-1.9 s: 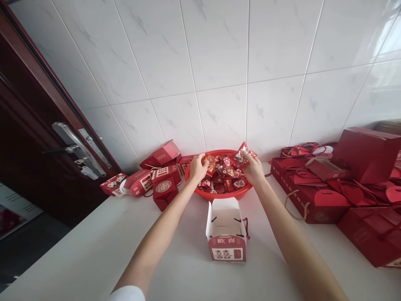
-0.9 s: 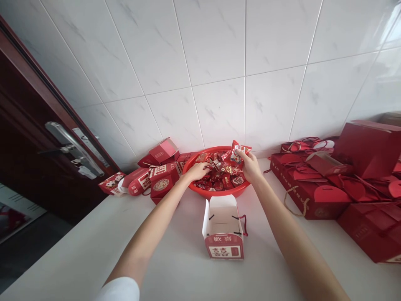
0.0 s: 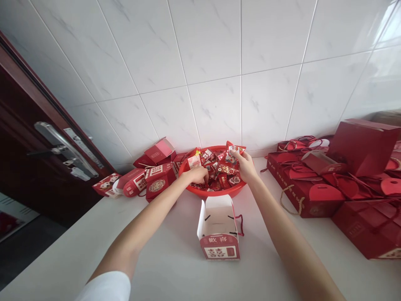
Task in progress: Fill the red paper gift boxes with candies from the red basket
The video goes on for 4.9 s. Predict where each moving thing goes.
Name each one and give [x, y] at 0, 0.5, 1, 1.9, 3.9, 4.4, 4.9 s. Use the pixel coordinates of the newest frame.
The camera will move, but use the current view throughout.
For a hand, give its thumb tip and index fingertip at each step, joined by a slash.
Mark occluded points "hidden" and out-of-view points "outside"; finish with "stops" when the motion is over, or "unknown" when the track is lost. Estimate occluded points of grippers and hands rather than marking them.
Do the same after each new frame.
red gift box with rope handles: [219, 232] [219, 232] [219, 232] [219, 232] [220, 241] [228, 259] [223, 264]
red snack packet with white picture: [234, 152] [233, 153] [234, 154] [235, 153] [220, 215] [239, 217] [255, 203]
small red wrapped candies: hidden hidden [214, 170] [213, 165] [228, 254] stops
left hand: [202, 184]/[206, 187] [213, 184]/[212, 187] [217, 172]/[221, 174] [212, 166]/[214, 163] [198, 241]/[209, 231] [202, 246]/[220, 236] [221, 245]/[218, 248]
right hand: [230, 149]/[230, 152] [230, 149]/[229, 152] [230, 149]/[229, 152] [230, 148]/[231, 151] [225, 221]/[221, 216] [237, 221]/[230, 212] [249, 209]/[249, 189]

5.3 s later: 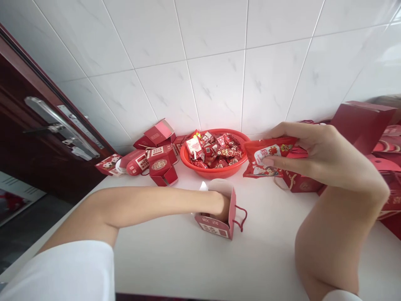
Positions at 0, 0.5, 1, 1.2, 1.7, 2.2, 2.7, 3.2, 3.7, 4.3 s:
red gift box with rope handles: [221, 218] [219, 212] [219, 212] [219, 212] [219, 212] [219, 212] [219, 212] [216, 213] [218, 205] [221, 196]
red snack packet with white picture: [268, 158] [271, 153] [257, 155] [257, 155] [259, 153] [260, 153] [258, 152] [226, 165] [221, 190] [224, 191]
red candy with white label: hidden hidden hidden hidden [214, 150] [212, 154] [221, 199] [216, 215] hidden hidden
right hand: [264, 159]/[261, 147] [267, 150]/[265, 145] [249, 152]/[248, 149] [251, 152]/[249, 148] [254, 150]/[251, 146] [255, 148]/[252, 145] [250, 150]/[253, 146] [225, 162]/[227, 154] [223, 178]/[217, 178] [233, 170]/[229, 170]

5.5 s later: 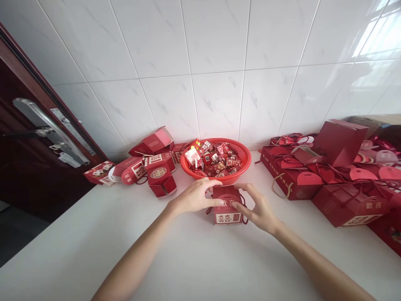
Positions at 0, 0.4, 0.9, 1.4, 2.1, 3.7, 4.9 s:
red gift box with rope handles: [227, 207] [228, 206] [228, 206] [235, 206] [242, 193] [248, 217] outside
left hand: [225, 204]/[223, 184] [224, 200]/[224, 189] [216, 196]/[223, 183] [219, 187]/[224, 178] [231, 184]/[226, 185] [250, 181]/[252, 178] [247, 231]/[244, 229]
right hand: [233, 201]/[232, 188] [237, 192]/[233, 189] [257, 179]/[254, 172] [248, 178]/[247, 177] [230, 199]/[230, 195] [241, 190]/[247, 192] outside

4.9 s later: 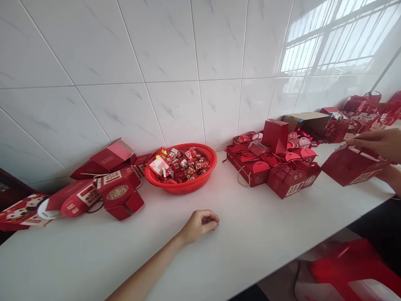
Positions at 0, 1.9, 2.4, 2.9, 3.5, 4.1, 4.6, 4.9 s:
red and white cartoon couple gift box: [25, 212] [25, 212] [21, 194] [15, 174] [173, 213] [190, 212] stops
right hand: [340, 135]/[348, 142] [208, 232]/[206, 238] [208, 230]/[206, 235] [210, 232]/[208, 238] [200, 204]/[195, 183] [195, 209]/[193, 201] [202, 165]/[202, 167] [201, 172]/[197, 168]

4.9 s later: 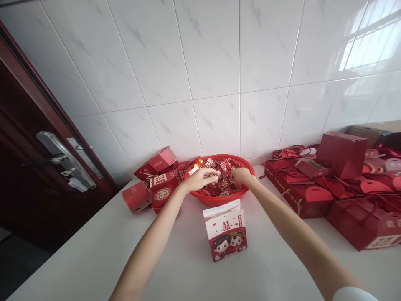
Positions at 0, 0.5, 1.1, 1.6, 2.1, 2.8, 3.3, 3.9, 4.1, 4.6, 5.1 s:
bunch of dark red candy packets: hidden [227, 165] [227, 165] [235, 161] [236, 160] [238, 158] [241, 158] [245, 160] [241, 162] [239, 164] [244, 162]
left hand: [220, 180]/[221, 178] [221, 184]/[222, 180] [222, 167]/[220, 162] [213, 167]/[216, 164] [220, 181]/[216, 178] [236, 159]/[234, 154] [241, 167]/[239, 160] [233, 174]/[237, 174] [227, 161]/[231, 157] [230, 161]/[233, 156] [238, 185]/[243, 182]
right hand: [237, 186]/[232, 181] [225, 166]/[226, 166] [224, 171]/[224, 165] [229, 162]/[232, 161] [232, 160]/[235, 160] [234, 157]/[236, 157] [239, 154]/[242, 156] [244, 152]/[245, 154] [239, 153]/[241, 157] [236, 155]/[237, 157] [242, 152]/[244, 155]

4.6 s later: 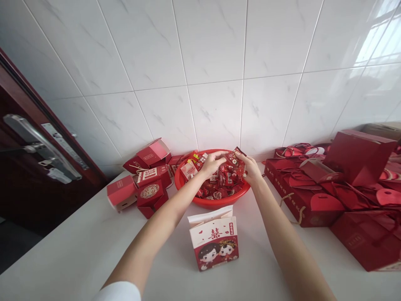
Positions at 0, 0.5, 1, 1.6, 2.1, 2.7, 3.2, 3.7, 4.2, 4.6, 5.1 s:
red and white cartoon couple gift box: [214, 239] [214, 239] [214, 239] [214, 239] [214, 239] [214, 239] [214, 239] [214, 239] [214, 239] [216, 236] [218, 230]
bunch of dark red candy packets: [236, 162] [242, 160] [243, 159] [237, 157] [227, 160] [220, 170] [220, 171] [215, 175] [234, 166] [234, 186] [223, 193]
left hand: [227, 159]/[231, 153] [234, 185]/[240, 182] [232, 167]/[236, 168] [225, 151]/[225, 151] [206, 159]/[204, 147] [213, 178]/[211, 162] [211, 176]/[206, 160] [211, 183]/[197, 148] [205, 217]/[211, 219] [215, 212]/[214, 210] [219, 225]/[217, 195]
right hand: [233, 153]/[235, 155] [241, 150]/[243, 153] [242, 150]/[243, 153] [235, 149]/[233, 153] [228, 150]/[225, 156] [220, 158]/[219, 157] [222, 159]/[221, 158] [213, 170]/[212, 161] [231, 158]/[231, 162] [231, 178]/[227, 175] [213, 190]/[212, 181]

